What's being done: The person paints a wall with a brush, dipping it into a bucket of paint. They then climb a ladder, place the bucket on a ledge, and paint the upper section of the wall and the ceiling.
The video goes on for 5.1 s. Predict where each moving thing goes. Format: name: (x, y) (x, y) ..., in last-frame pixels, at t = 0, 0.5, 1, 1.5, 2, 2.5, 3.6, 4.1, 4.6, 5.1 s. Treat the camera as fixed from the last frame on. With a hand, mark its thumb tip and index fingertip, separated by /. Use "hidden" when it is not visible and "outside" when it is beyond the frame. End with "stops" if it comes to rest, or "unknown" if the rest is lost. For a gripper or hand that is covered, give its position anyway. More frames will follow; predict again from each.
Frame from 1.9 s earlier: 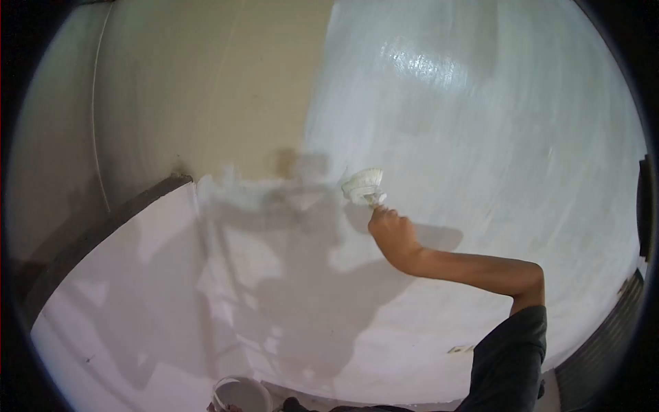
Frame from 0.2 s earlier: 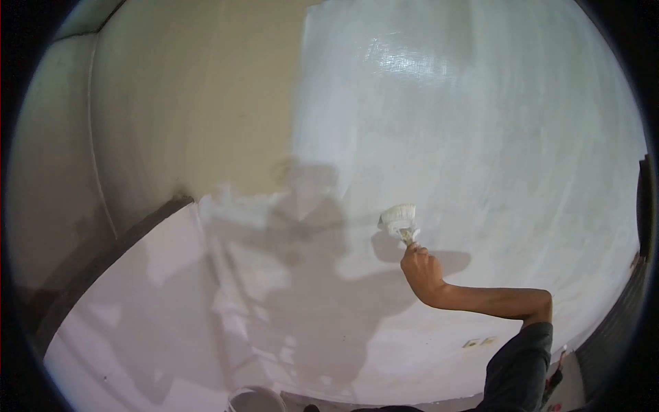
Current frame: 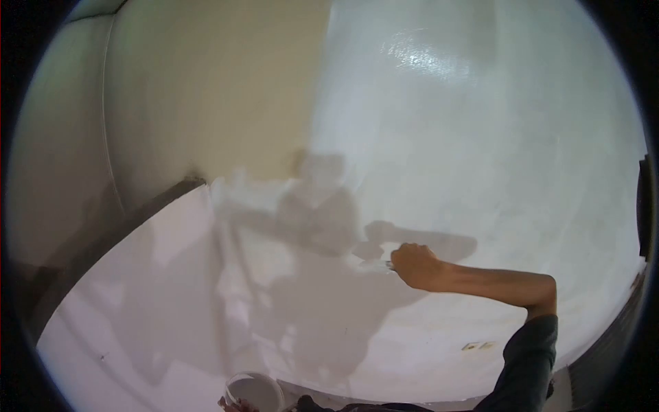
white paint brush: (383, 264) (355, 135) (334, 166) (314, 196) (303, 131) hidden (316, 132) (315, 96) (326, 261) (341, 191)
white paint bucket: (253, 393) (248, 389) (248, 387) (247, 388) (243, 389) hidden (243, 384) (243, 384) stops
left hand: (222, 400)/(236, 400) (216, 390)/(233, 394) stops
right hand: (408, 268)/(403, 261) (358, 124)/(359, 108) (387, 9)/(389, 8) (324, 227)/(322, 225) (308, 118)/(307, 108) unknown

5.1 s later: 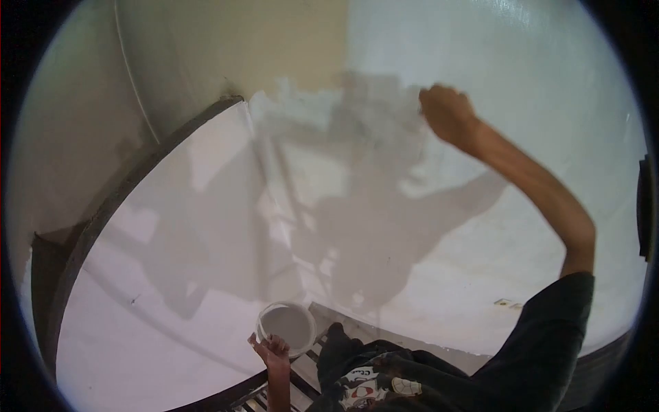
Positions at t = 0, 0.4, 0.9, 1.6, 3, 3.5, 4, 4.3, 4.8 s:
white paint brush: (417, 108) (415, 39) (376, 196) (401, 230) (397, 238) (382, 142) (357, 184) (347, 236) (357, 187)
right hand: (427, 113)/(431, 107) (415, 77)/(414, 76) (380, 222)/(383, 223) (393, 240)/(392, 249) (393, 245)/(386, 255) (372, 161)/(364, 181) (352, 204)/(347, 218) (344, 246)/(339, 256) (356, 204)/(349, 221)

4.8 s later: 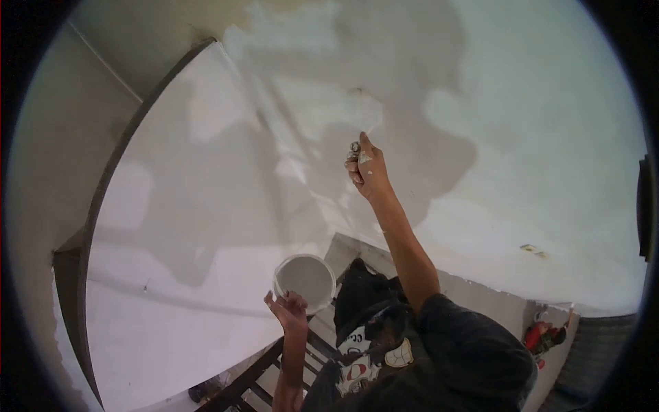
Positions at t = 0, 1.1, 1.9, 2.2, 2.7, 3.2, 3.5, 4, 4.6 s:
white paint brush: (364, 113) (309, 292) (341, 286) (337, 286) (340, 260) (392, 177) (401, 123) (401, 127) (377, 174)
white paint bucket: (305, 283) (311, 297) (315, 289) (317, 287) (314, 284) stops
right hand: (366, 134)/(359, 156) (317, 298)/(322, 293) (372, 295)/(375, 291) (369, 294)/(373, 289) (367, 273)/(375, 286) (391, 184)/(388, 194) (403, 141)/(402, 156) (393, 151)/(390, 167) (375, 179)/(371, 187)

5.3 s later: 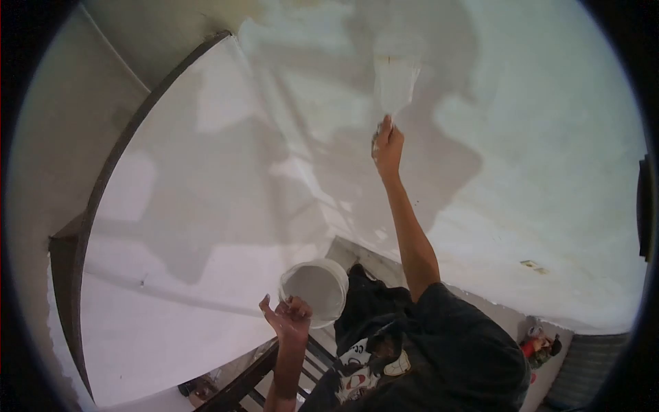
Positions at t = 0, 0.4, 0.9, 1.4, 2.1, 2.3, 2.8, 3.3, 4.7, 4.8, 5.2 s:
white paint brush: (395, 84) (384, 185) (414, 153) (452, 70) (409, 208) (416, 212) (464, 140) (428, 184) (371, 106) (372, 122) (364, 185)
right hand: (386, 121)/(381, 140) (379, 200)/(375, 213) (412, 163)/(406, 178) (441, 101)/(428, 129) (408, 220)/(402, 231) (414, 220)/(408, 230) (460, 162)/(449, 184) (424, 204)/(418, 216) (364, 132)/(358, 148) (366, 147)/(361, 162) (359, 196)/(355, 209)

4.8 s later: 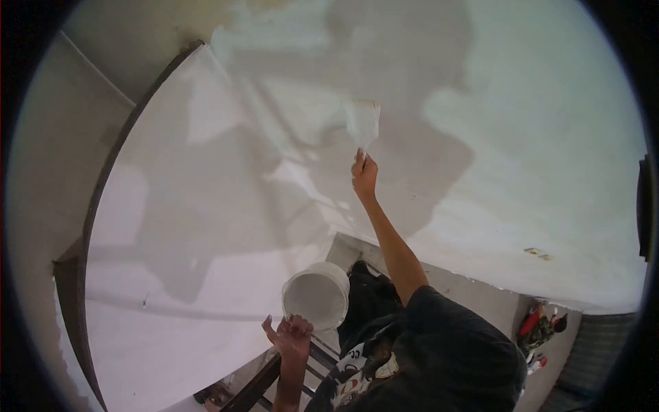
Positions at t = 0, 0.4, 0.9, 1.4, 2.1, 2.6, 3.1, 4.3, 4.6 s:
white paint brush: (364, 124) (361, 187) (332, 138) (345, 29) (378, 182) (445, 83) outside (394, 205) (397, 182)
white paint bucket: (316, 297) (315, 297) (306, 297) (303, 298) (305, 304) (307, 306) (308, 302) (307, 285) (309, 288)
right hand: (359, 152)/(355, 167) (356, 199)/(353, 213) (328, 146)/(319, 161) (346, 69)/(344, 102) (379, 191)/(374, 204) (442, 107)/(434, 137) (489, 34)/(474, 73) (393, 212)/(387, 219) (396, 190)/(388, 199)

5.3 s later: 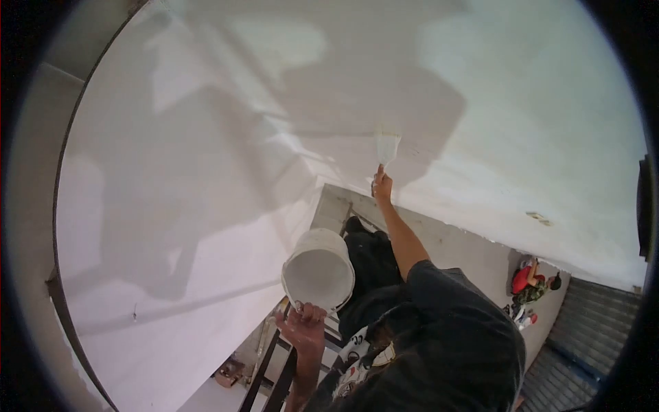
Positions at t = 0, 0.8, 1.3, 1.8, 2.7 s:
white paint brush: (386, 149) (364, 130) (354, 136) (360, 147) hidden
left hand: (278, 309)/(300, 315) (279, 310)/(301, 313) (278, 310)/(301, 312) (278, 311)/(299, 312) (286, 297)/(301, 288)
right hand: (380, 164)/(376, 180) (358, 141)/(349, 159) (348, 152)/(345, 168) (359, 149)/(353, 157) unknown

